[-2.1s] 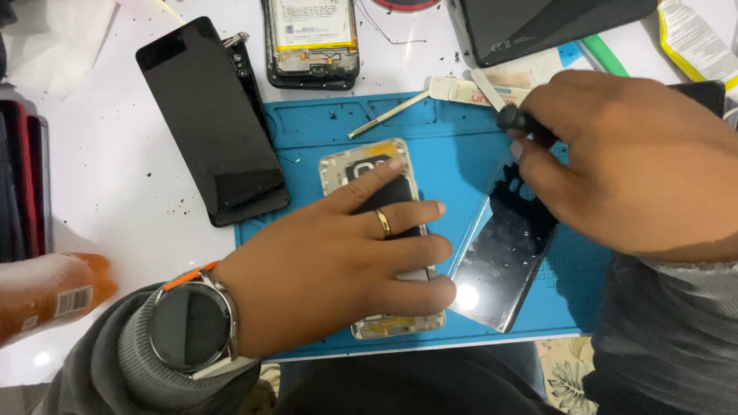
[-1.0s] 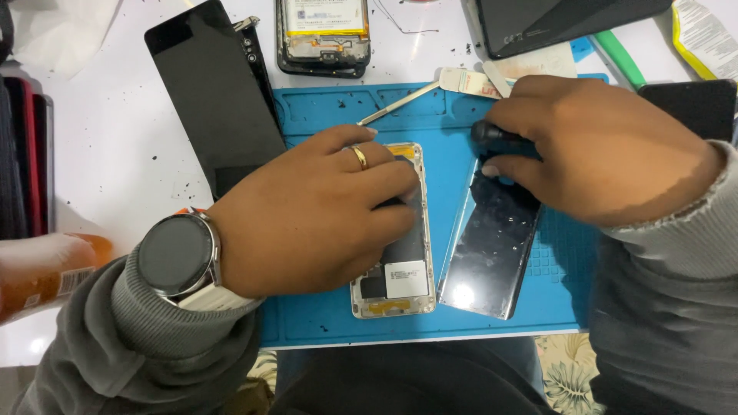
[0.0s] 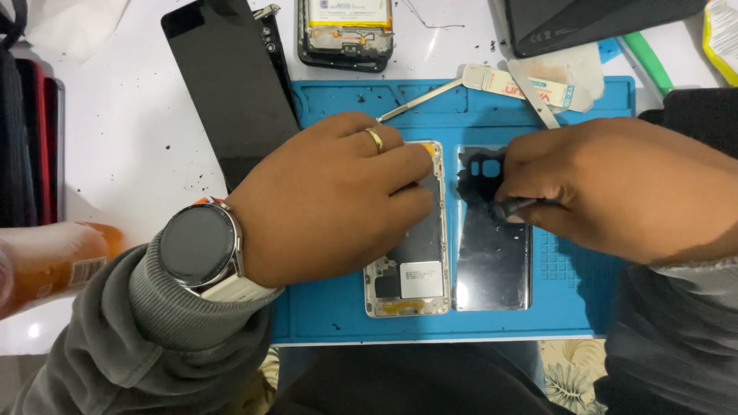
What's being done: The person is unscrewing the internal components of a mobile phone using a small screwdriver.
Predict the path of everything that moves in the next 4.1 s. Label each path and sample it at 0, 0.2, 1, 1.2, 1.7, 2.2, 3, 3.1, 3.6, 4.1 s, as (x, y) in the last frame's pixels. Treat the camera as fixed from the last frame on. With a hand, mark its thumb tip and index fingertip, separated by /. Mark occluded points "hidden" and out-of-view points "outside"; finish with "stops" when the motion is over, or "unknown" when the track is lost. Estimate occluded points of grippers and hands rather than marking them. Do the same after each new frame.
small black screwdriver: (512, 209) (513, 206) (462, 160) (463, 166) (462, 198) (453, 184) (455, 183) (465, 168) (453, 190) (436, 192)
left hand: (404, 192)/(406, 199) (409, 188)/(406, 196) (399, 144)/(368, 163) (400, 137)/(366, 159) (377, 116)/(351, 147) (378, 120)/(356, 143) (377, 120)/(355, 142) (377, 119)/(358, 141) (378, 123)/(355, 145) (376, 120)/(350, 145)
right hand: (529, 220)/(508, 215) (525, 217)/(522, 211) (452, 172)/(471, 167) (439, 177)/(465, 180) (475, 195)/(437, 179) (463, 185)/(441, 169) (477, 183)/(449, 162) (483, 169)/(453, 151) (475, 185)/(442, 175) (459, 185)/(455, 172)

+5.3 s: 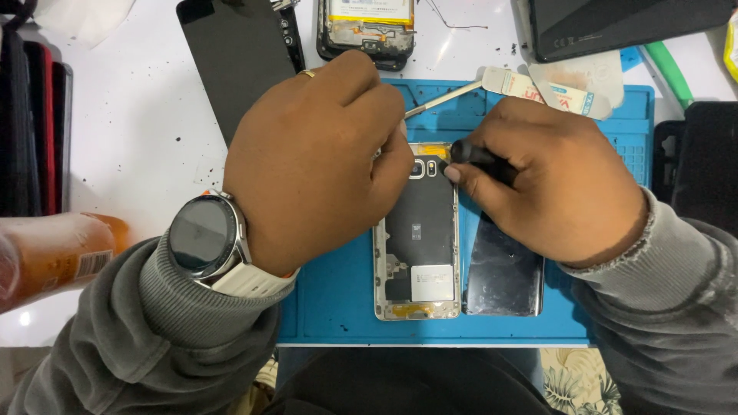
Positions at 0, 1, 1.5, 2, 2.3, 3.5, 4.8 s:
small black screwdriver: (480, 157) (554, 143) (524, 164) (509, 173) (525, 156) (505, 171) (565, 139)
black phone with loose screen: (236, 67) (236, 67) (236, 67) (236, 67) (236, 67) (249, 59) (244, 82)
left hand: (396, 123)/(372, 144) (392, 128)/(367, 153) (389, 132)/(363, 158) (390, 139)/(361, 168) (393, 142)/(366, 166) (338, 130)/(321, 143) (403, 161)/(392, 169)
right hand: (455, 171)/(487, 167) (516, 165)/(599, 45) (514, 203)/(532, 105) (494, 210)/(503, 132) (514, 190)/(530, 82) (482, 190)/(493, 120) (564, 153)/(563, 130)

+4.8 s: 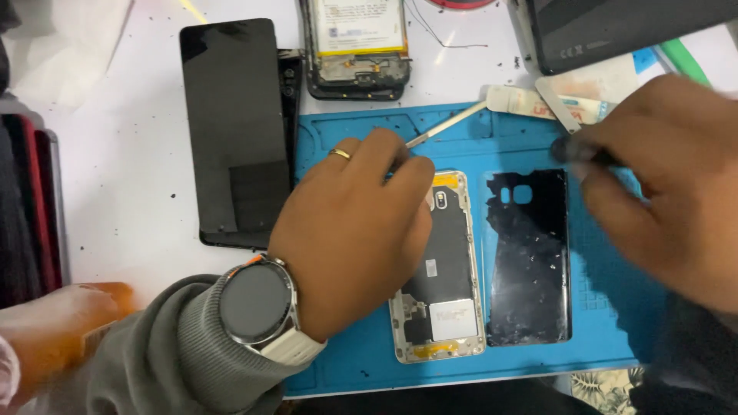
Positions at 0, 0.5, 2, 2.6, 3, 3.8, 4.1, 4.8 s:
small black screwdriver: (582, 152) (527, 240) (485, 206) (490, 169) (501, 165) (479, 217) (479, 218) (484, 205)
left hand: (413, 194)/(402, 205) (414, 195)/(411, 201) (419, 196)/(417, 194) (423, 195)/(412, 207) stops
right hand: (583, 167)/(580, 142) (551, 246)/(549, 231) (503, 216)/(501, 196) (499, 183)/(499, 162) (509, 173)/(507, 160) (491, 201)/(462, 184) (496, 199)/(461, 183) (506, 199)/(467, 188)

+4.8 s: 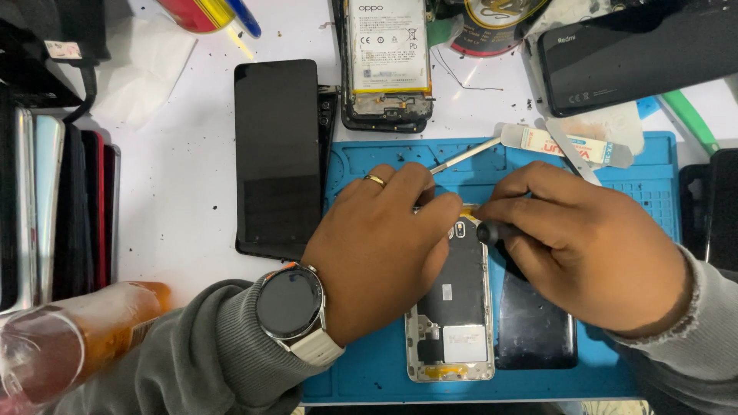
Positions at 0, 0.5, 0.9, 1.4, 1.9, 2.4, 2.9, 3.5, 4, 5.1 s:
small black screwdriver: (496, 232) (486, 227) (481, 229) (481, 245) (615, 171) (594, 219) (589, 215) (564, 224) (561, 225) (557, 214)
right hand: (517, 227)/(481, 214) (503, 227)/(480, 211) (500, 213)/(489, 207) (505, 238)/(472, 213) (564, 177)/(553, 194) (549, 218)/(539, 203) (533, 235)/(521, 202) (552, 265)/(594, 151) (526, 261)/(557, 204) (571, 239)/(597, 159)

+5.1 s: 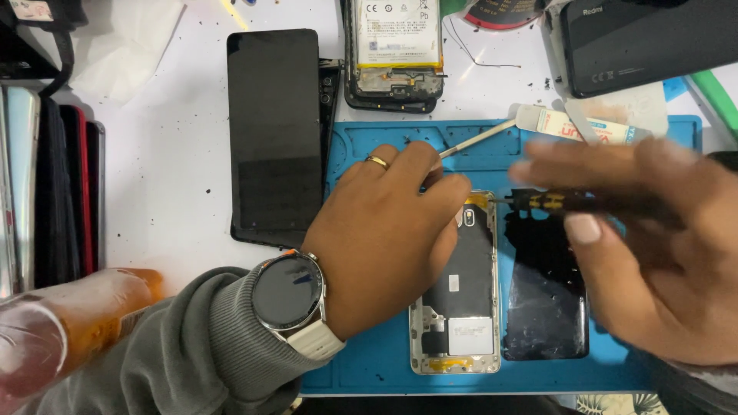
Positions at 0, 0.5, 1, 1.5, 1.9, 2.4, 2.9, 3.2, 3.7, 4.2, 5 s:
small black screwdriver: (586, 203) (585, 206) (645, 159) (558, 279) (539, 275) (549, 237) (558, 229) (554, 227) (523, 227) (502, 214) (503, 243)
left hand: (443, 215)/(432, 216) (445, 215)/(434, 219) (445, 206)/(431, 220) (446, 199)/(445, 202) (450, 192)/(436, 216) (409, 196)/(433, 199) (353, 193)/(388, 195) (417, 202)/(393, 241) (400, 203)/(411, 208) stops
right hand: (595, 230)/(643, 141) (555, 237)/(606, 145) (605, 162)/(578, 150) (568, 297)/(552, 271) (558, 297)/(552, 274) (577, 250)/(562, 230) (548, 256)/(528, 203) (538, 239)/(521, 204) (511, 222)/(519, 183) (480, 221)/(500, 178) (491, 229)/(465, 222)

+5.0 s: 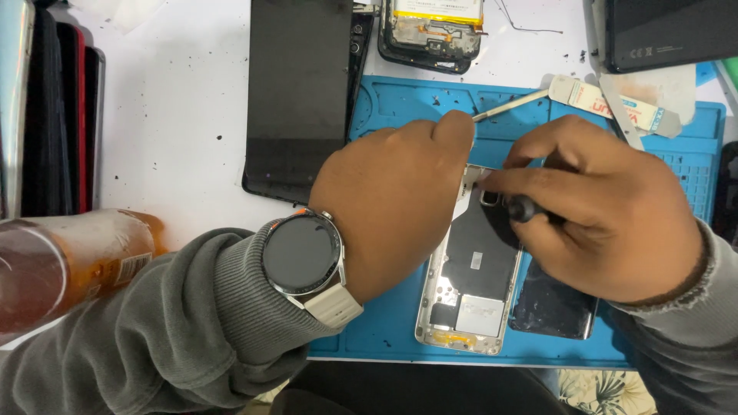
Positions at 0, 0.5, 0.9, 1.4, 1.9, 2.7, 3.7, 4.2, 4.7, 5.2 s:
small black screwdriver: (529, 210) (662, 155) (626, 170) (623, 172) (624, 176) (579, 208) (593, 183) (571, 192) (589, 183) (598, 181)
left hand: (420, 167)/(438, 166) (408, 174)/(438, 166) (408, 176)/(436, 167) (406, 175)/(435, 168) (407, 173)/(434, 168) (415, 168)/(434, 169) (428, 160)/(438, 165) (425, 160)/(435, 172) (417, 161)/(434, 172) (425, 162)/(436, 171)
right hand: (518, 195)/(491, 188) (664, 157)/(611, 123) (600, 175)/(573, 166) (586, 183)/(571, 146) (580, 189)/(567, 153) (575, 233)/(645, 182) (571, 196)/(562, 122) (544, 226)/(605, 150) (567, 198)/(603, 112) (568, 199)/(579, 123)

